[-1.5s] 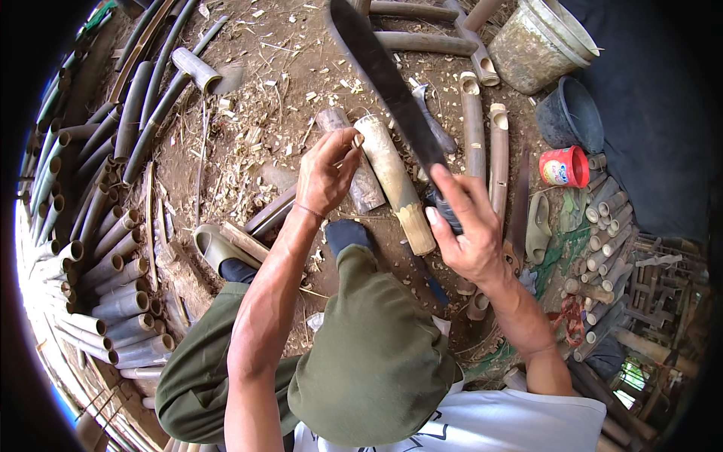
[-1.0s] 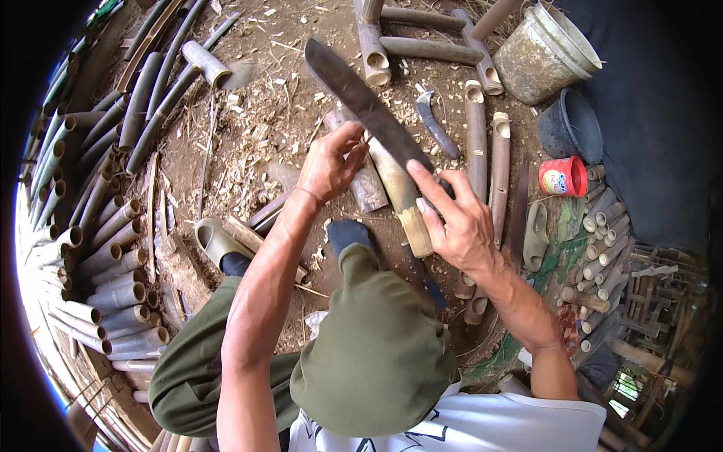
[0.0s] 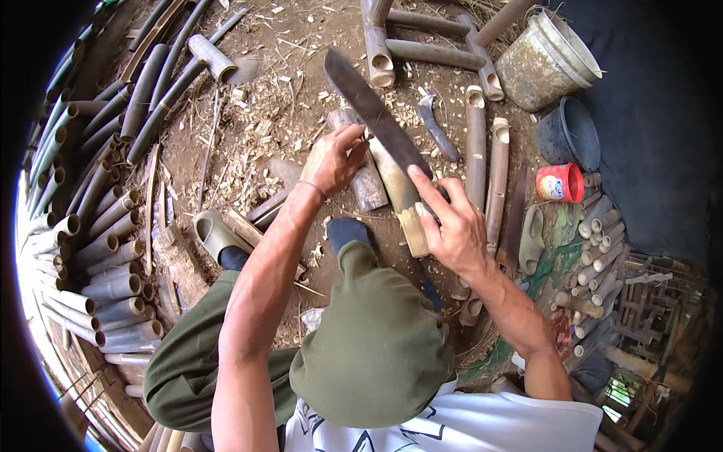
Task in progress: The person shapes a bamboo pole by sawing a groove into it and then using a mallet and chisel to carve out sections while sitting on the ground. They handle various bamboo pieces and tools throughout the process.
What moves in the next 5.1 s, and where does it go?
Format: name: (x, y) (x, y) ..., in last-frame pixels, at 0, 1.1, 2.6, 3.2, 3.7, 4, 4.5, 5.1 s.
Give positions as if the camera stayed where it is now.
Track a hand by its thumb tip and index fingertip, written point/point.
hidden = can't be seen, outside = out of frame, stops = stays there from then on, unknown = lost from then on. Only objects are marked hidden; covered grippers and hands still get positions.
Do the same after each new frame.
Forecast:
machete: (387, 130) (380, 152) (365, 195) (420, 154) (413, 163) stops
hand saw: (514, 226) (514, 226) (514, 226) (514, 226) (510, 226) (521, 242) (426, 207) (407, 197)
split dark bamboo pole: (272, 205) (272, 205) (272, 205) (303, 186) (258, 129) (289, 104) (294, 130) (286, 141)
thin bamboo stick: (366, 133) hidden (339, 138) (314, 142) (369, 112) (382, 114) stops
left hand: (363, 143)/(367, 131) (361, 154)/(361, 143) (354, 124)/(352, 114) (254, 200)/(265, 199) (258, 102)/(236, 98) (315, 93)/(287, 85) (322, 117)/(300, 105) (312, 125)/(295, 115)
right hand: (426, 207)/(413, 170) (420, 214)/(408, 182) (367, 213)/(363, 218) (415, 188)/(423, 162) (485, 293)/(497, 262) (500, 287)/(521, 267) (470, 300)/(471, 264) (439, 283)/(442, 247)

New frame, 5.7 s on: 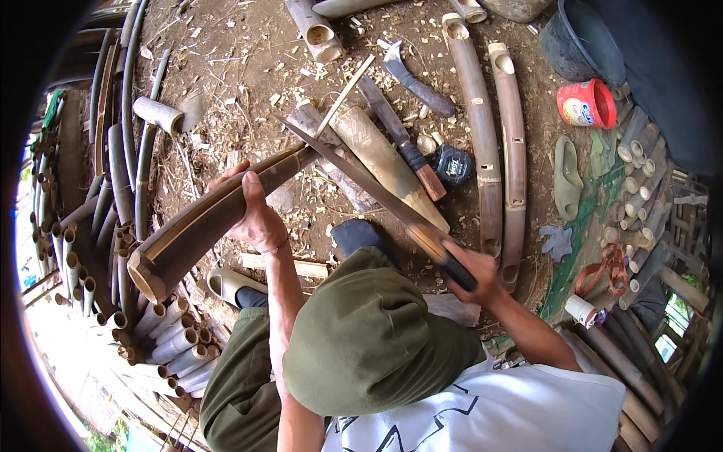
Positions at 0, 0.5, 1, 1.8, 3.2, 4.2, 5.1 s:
machete: (401, 136) (401, 136) (401, 136) (401, 136) (417, 136) (215, 181) (246, 91)
hand saw: (390, 203) (528, 154) (547, 161) hidden (540, 199) stops
split dark bamboo pole: (229, 209) (175, 170) (293, 197) (296, 188) stops
thin bamboo stick: hidden hidden (287, 266) (280, 289) (229, 235) (231, 285) (210, 335)
left hand: (250, 172)/(233, 168) (194, 164)/(160, 156) (310, 202)/(297, 168) (328, 276)/(318, 264) (217, 212)/(226, 198) (246, 281)/(264, 251) (247, 336)/(261, 293)
right hand: (449, 268)/(444, 236) (523, 241)/(544, 214) (532, 229)/(540, 198) (402, 87)/(403, 82) (429, 162)/(429, 155) (286, 219)/(296, 185) (333, 138)/(359, 116)

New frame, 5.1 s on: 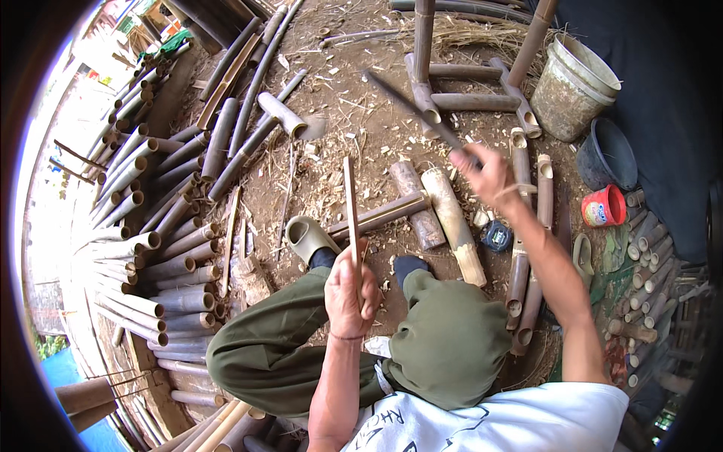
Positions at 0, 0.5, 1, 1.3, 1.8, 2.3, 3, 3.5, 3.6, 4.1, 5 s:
machete: (427, 119) (411, 136) (469, 246) (456, 254) (449, 257) (448, 251) (447, 260) (464, 249) (478, 234) (488, 197) (435, 199)
thin bamboo stick: (352, 220) (411, 224) (374, 210) (398, 220) (401, 225) (397, 230) (396, 236) (386, 225) (391, 203) (421, 183) hidden
left hand: (347, 261)/(368, 240) (388, 270)/(394, 251) (398, 219)/(389, 210) (410, 216)/(408, 216) (391, 219)/(391, 219) (388, 222)/(387, 224) (388, 230)/(387, 231) (382, 220)/(382, 219) (390, 203)/(388, 200) (422, 187)/(421, 184) (424, 199)/(425, 195)
right hand: (460, 158)/(462, 164) (439, 172)/(449, 185) (475, 277)/(475, 270) (465, 290)/(469, 288) (462, 290)/(465, 287) (461, 290)/(463, 285) (463, 286)/(466, 286) (472, 284)/(481, 267) (481, 281)/(492, 253) (492, 256)/(498, 219) (457, 250)/(447, 217)

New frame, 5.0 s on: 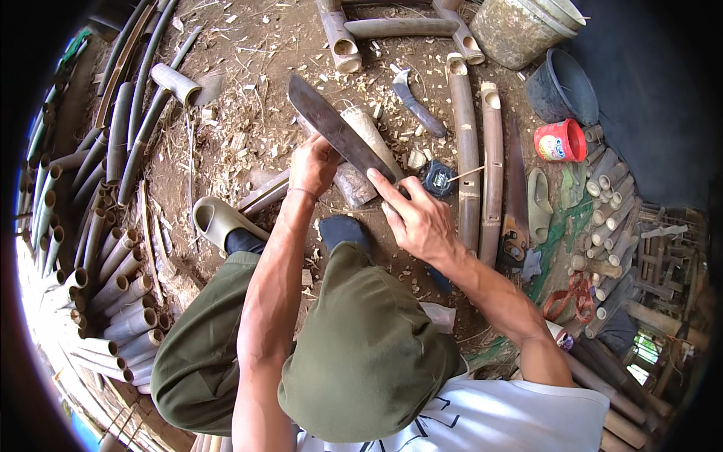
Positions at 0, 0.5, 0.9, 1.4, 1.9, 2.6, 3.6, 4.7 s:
machete: (352, 145) (354, 135) (397, 120) (402, 141) stops
hand saw: (515, 194) (515, 194) (515, 194) (522, 189) (539, 190) (406, 180) (396, 185) (505, 236)
split dark bamboo pole: (273, 190) (273, 190) (273, 190) (281, 169) (258, 108) (263, 104) (265, 97) (286, 162)
thin bamboo stick: hidden hidden (326, 152) (341, 126) (364, 90) (366, 86) (369, 83) (337, 91)
left hand: (340, 145)/(341, 138) (340, 140)/(341, 132) (324, 156)/(306, 141) (223, 177)/(229, 178) (252, 98)/(235, 90) (253, 106)/(236, 93) (252, 101)/(240, 89) (267, 131)/(264, 137)
right hand: (389, 206)/(369, 169) (394, 204)/(376, 174) (408, 178)/(407, 145) (502, 251)/(515, 231) (523, 244)/(543, 225) (468, 267)/(461, 229) (460, 265)/(453, 229) (500, 262)/(515, 233)

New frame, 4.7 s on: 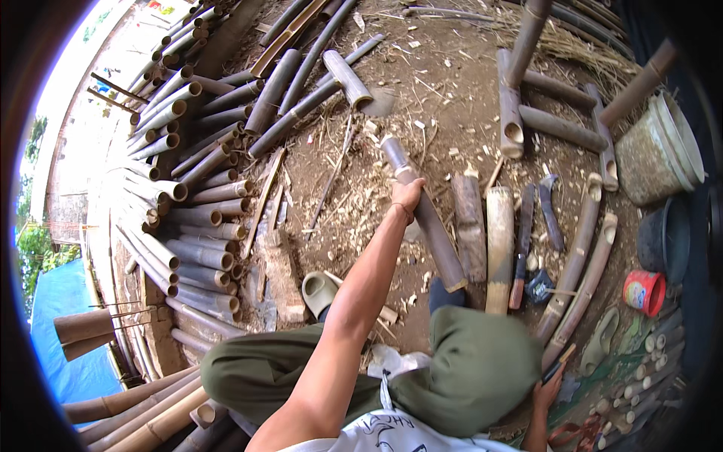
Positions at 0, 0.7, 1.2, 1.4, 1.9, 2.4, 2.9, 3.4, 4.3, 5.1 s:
machete: (523, 243) (523, 243) (523, 243) (523, 243) (523, 243) (532, 253) (414, 177) (372, 264) (358, 261) (357, 253)
split dark bamboo pole: (425, 215) (438, 134) stops
dark bamboo pole with pale node: (291, 118) (297, 120) (341, 189) (379, 232) (407, 251) (407, 247) (387, 254) stops
pale wooden mallet: (499, 246) (499, 246) (499, 246) (499, 246) (499, 246) (499, 246) (496, 255) (516, 265) (481, 263) (439, 271)
left hand: (419, 176)/(412, 179) (290, 136)/(284, 123) (336, 190)/(346, 188) (377, 230)/(375, 230) (412, 270)/(406, 270) (403, 257)/(402, 236) (426, 234)/(423, 230) (353, 282)/(323, 283) (337, 276)/(310, 274) (338, 270)/(311, 268)
right hand: (542, 381)/(567, 363) (535, 344)/(551, 324) (462, 260)/(482, 233) (463, 267)/(486, 240) (503, 284)/(519, 274) (531, 277)/(538, 273) (488, 296)/(510, 272) (502, 300)/(524, 277) (459, 316)/(486, 273) (445, 321)/(474, 285)

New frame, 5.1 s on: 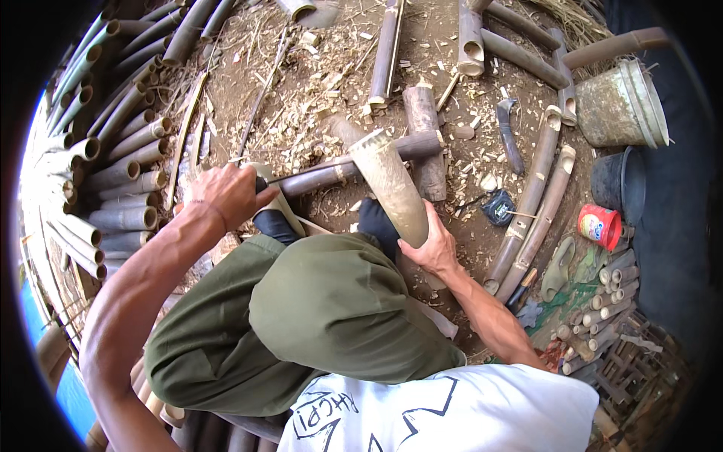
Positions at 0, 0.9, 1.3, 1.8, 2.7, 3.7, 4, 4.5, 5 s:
machete: (299, 175) (300, 169) (298, 170) (299, 169) (300, 172) (250, 189) (250, 152) (261, 177) (257, 185)
dark bamboo pole with pale node: (345, 171) (345, 171) (345, 171) (345, 171) (345, 171) (343, 131) (285, 59) (253, 63) (311, 167)
pale wooden mallet: (393, 192) (432, 197) (387, 200) (418, 186) (466, 199) (479, 180) (449, 68) (279, 95) (453, 135)
left hand: (279, 197)/(246, 201) (280, 186)/(246, 189) (279, 186)/(243, 190) (278, 186)/(241, 190) (280, 186)/(243, 192) (232, 219)/(199, 228) (253, 196)/(232, 211) (269, 193)/(258, 212) (251, 208)/(213, 213)
right hand: (408, 248)/(436, 205) (402, 241)/(437, 206) (397, 244)/(429, 205) (405, 237)/(440, 199) (406, 244)/(435, 206) (462, 239)/(491, 190) (437, 171)/(500, 80) (311, 130)/(288, 71) (439, 192)/(483, 127)

